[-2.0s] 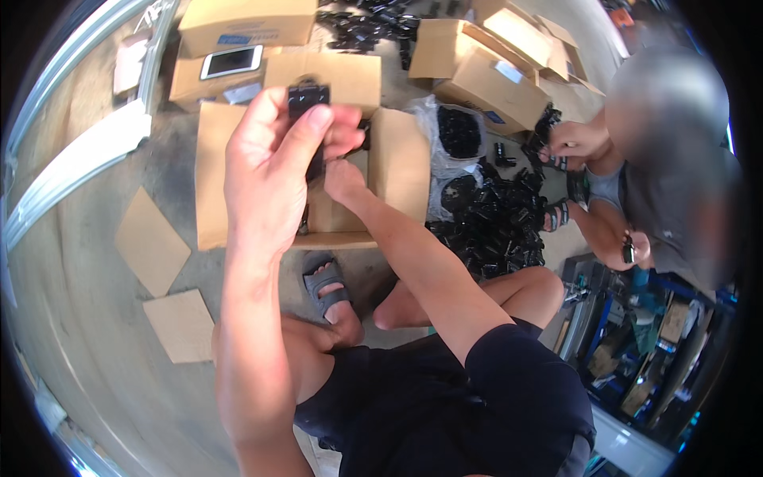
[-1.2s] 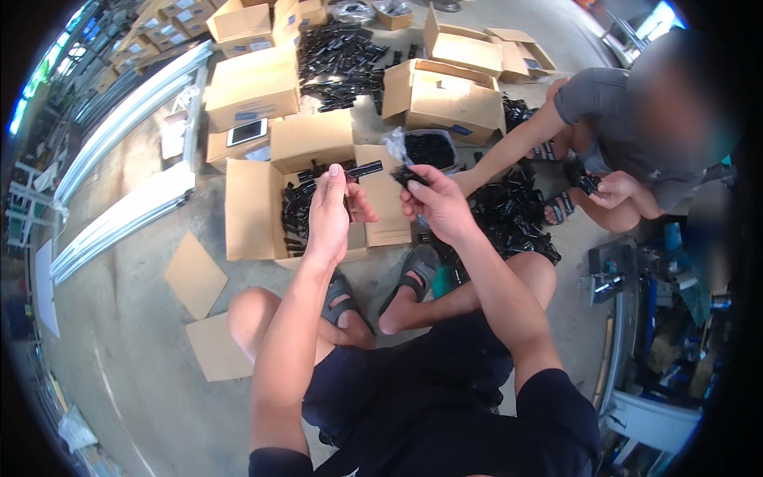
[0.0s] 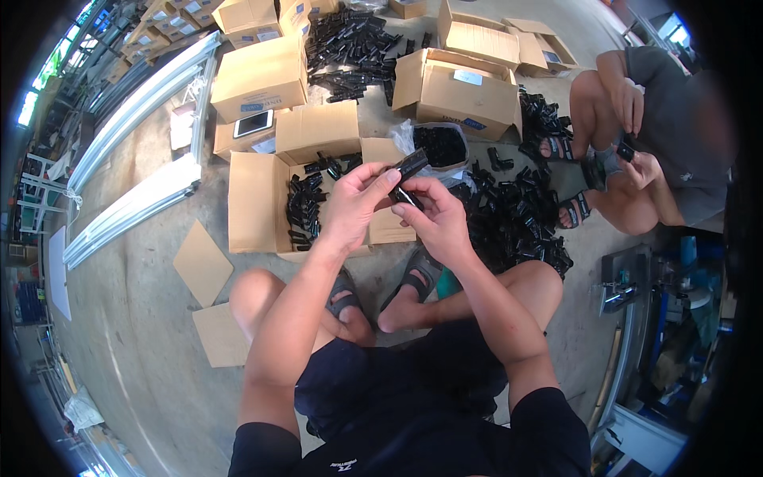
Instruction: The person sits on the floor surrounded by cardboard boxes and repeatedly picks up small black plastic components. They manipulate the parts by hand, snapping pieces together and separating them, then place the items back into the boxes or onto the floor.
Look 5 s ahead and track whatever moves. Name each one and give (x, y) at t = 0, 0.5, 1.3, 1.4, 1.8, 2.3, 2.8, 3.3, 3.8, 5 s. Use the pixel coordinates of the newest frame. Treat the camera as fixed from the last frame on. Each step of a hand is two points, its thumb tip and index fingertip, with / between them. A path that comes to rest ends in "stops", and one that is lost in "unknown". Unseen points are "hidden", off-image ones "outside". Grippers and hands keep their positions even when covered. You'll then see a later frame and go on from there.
black L-shaped pipe joint half: (403, 173) (401, 181) (366, 182) (357, 189) (354, 176) (360, 150) (389, 164) (391, 184) (392, 183) (404, 185)
black L-shaped pipe joint half: (404, 193) (405, 202) (375, 195) (362, 197) (356, 181) (361, 154) (391, 168) (394, 188) (394, 186) (406, 190)
small black bolt: hidden hidden hidden hidden hidden (443, 150) (460, 148) (453, 194) (410, 191) hidden
left hand: (391, 172)/(399, 167) (390, 189)/(400, 178) (372, 191)/(365, 171) (360, 200)/(350, 181) (357, 188)/(351, 166) (362, 161)/(349, 140) (387, 177)/(374, 158) (392, 195)/(375, 176) (391, 195)/(373, 174) (406, 204)/(396, 182)
right hand: (397, 209)/(402, 187) (403, 222)/(405, 202) (450, 147)/(457, 149) (439, 158)/(446, 157) (441, 157)/(443, 157) (441, 144)/(441, 150) (462, 139)/(460, 146) (467, 189)/(462, 179) (419, 192)/(418, 182) (420, 196)/(415, 155)

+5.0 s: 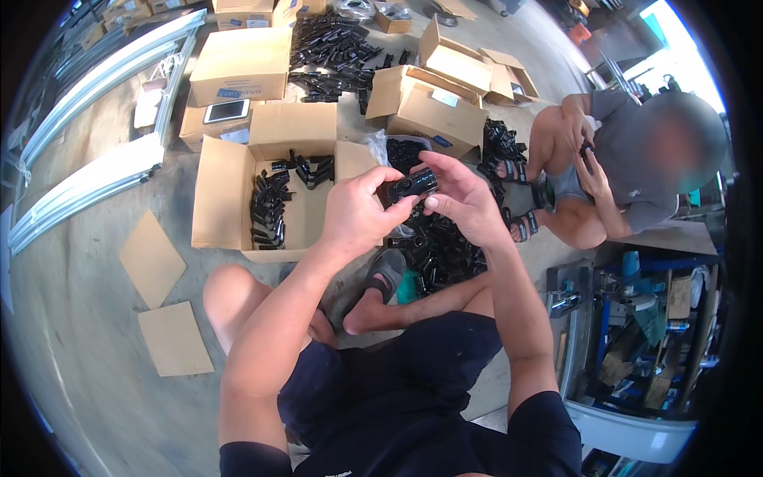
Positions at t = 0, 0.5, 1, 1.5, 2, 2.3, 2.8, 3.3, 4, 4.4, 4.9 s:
black L-shaped pipe joint half: (409, 186) (413, 194) (428, 193) (430, 192) (397, 173) (369, 164) (358, 151) (364, 154) (385, 175) (398, 174) (405, 173)
black L-shaped pipe joint half: (410, 191) (412, 203) (428, 209) (429, 210) (399, 189) (373, 180) (362, 165) (369, 168) (389, 190) (400, 190) (406, 193)
left hand: (408, 204)/(399, 183) (408, 206)/(408, 183) (419, 202)/(417, 185) (420, 200)/(416, 187) (390, 168)/(386, 159) (355, 158)/(355, 152) (342, 143)/(347, 143) (348, 146)/(349, 145) (374, 169)/(374, 163) (390, 172)/(387, 164) (400, 176)/(394, 167)
right hand: (427, 197)/(423, 160) (424, 201)/(420, 175) (432, 194)/(437, 169) (437, 188)/(439, 168) (432, 167)/(431, 169) (406, 225)/(407, 218) (410, 228)/(408, 222) (423, 183)/(417, 193) (415, 179)/(412, 176) stops

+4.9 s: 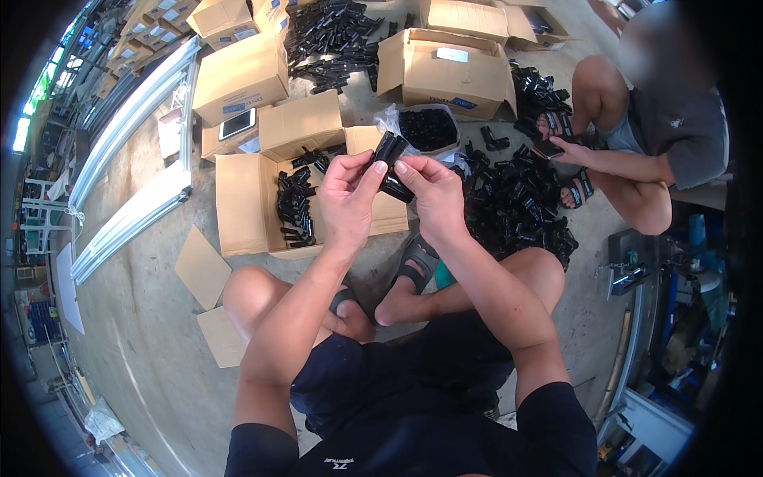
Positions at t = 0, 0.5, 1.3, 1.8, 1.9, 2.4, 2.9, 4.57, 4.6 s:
black L-shaped pipe joint half: (387, 160) (393, 160) (417, 140) (411, 145) (409, 143) (412, 139) (413, 147) (395, 171) (395, 171)
black L-shaped pipe joint half: (392, 181) (397, 180) (420, 146) (425, 161) (423, 161) (427, 159) (420, 169) (397, 192) (397, 192)
left hand: (378, 166)/(373, 155) (389, 168)/(382, 156) (401, 161)/(392, 150) (401, 163)/(386, 156) (400, 165)/(385, 157) (401, 165)/(388, 158) (395, 168)/(384, 158) (385, 177)/(379, 167) (385, 177)/(379, 167)
right hand: (399, 165)/(396, 162) (405, 169)/(403, 168) (435, 156)/(426, 153) (443, 138)/(434, 133) (441, 139)/(431, 134) (449, 138)/(441, 130) (437, 147)/(431, 144) (401, 184)/(401, 182) (402, 184)/(402, 183)

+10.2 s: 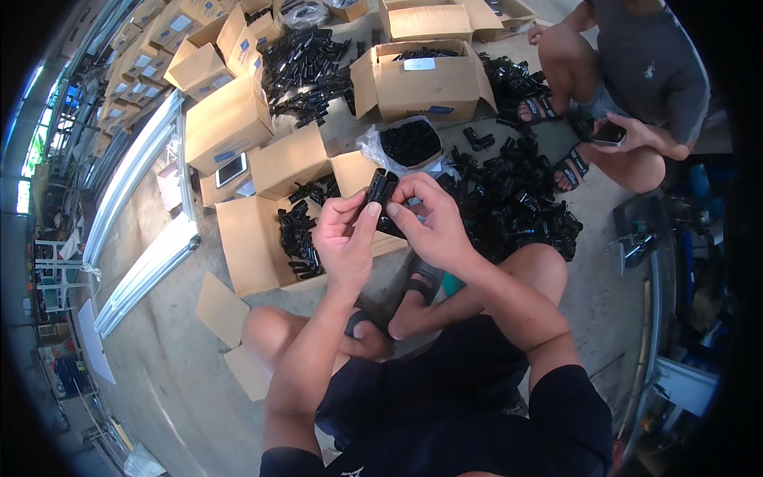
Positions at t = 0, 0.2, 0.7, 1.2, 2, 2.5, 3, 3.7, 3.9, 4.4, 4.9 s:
black L-shaped pipe joint half: (380, 194) (379, 195) (380, 193) (382, 193) (374, 203) (390, 209) (368, 187) (271, 176) (276, 178) (297, 187) (334, 188)
black L-shaped pipe joint half: (386, 217) (383, 217) (385, 217) (386, 217) (378, 228) (392, 213) (374, 194) (284, 185) (287, 188) (302, 190) (337, 192)
left hand: (372, 207)/(364, 198) (370, 207)/(363, 199) (371, 205)/(364, 196) (371, 206)/(364, 196) (360, 196)/(362, 203) (383, 230)/(380, 201) (375, 204)/(367, 183) (268, 182)/(266, 169) (278, 184)/(269, 173) (306, 196)/(285, 181) (341, 199)/(324, 179)
right hand: (394, 206)/(395, 203) (394, 206)/(395, 203) (394, 205)/(395, 201) (394, 205)/(395, 202) (397, 235)/(365, 220) (398, 225)/(394, 192) (400, 200)/(405, 178) (385, 138)/(380, 135) (405, 140)/(405, 138) (399, 147)/(399, 145) (392, 132)/(393, 127)

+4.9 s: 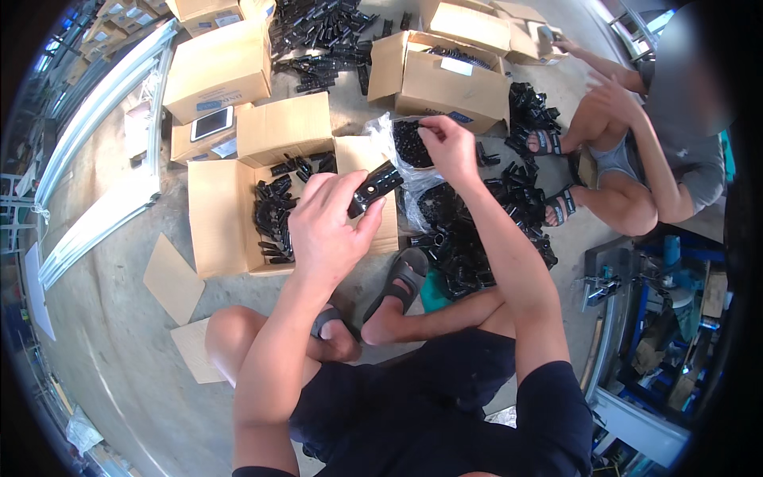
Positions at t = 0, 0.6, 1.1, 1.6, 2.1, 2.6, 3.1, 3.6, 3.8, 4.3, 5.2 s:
black L-shaped pipe joint half: (373, 188) (408, 226) (398, 232) (411, 217) (430, 214) (401, 203) (357, 192) (373, 202) (374, 204) (375, 199) (386, 195)
black L-shaped pipe joint half: (376, 193) (408, 232) (398, 236) (414, 222) (429, 234) (403, 223) (364, 208) (379, 216) (379, 219) (380, 215) (393, 212)
small black bolt: (420, 126) (414, 229) hidden hidden hidden hidden hidden hidden hidden hidden hidden
left hand: (376, 202)/(364, 175) (407, 242)/(400, 219) (401, 243)/(394, 220) (417, 236)/(408, 211) (426, 230)/(422, 208) (394, 201)/(389, 184) (341, 189)/(339, 174) (364, 196)/(360, 184) (365, 200)/(361, 188) (364, 193)/(360, 183) (375, 190)/(373, 177)
right hand: (424, 131)/(425, 125) (425, 238)/(427, 233) (422, 238)/(413, 223) (433, 223)/(423, 192) (437, 218)/(433, 195) (436, 164)/(428, 165) (425, 209)/(427, 209) (423, 204)/(424, 203) (419, 205)/(420, 202) (415, 204)/(416, 202) (415, 200)/(413, 189)

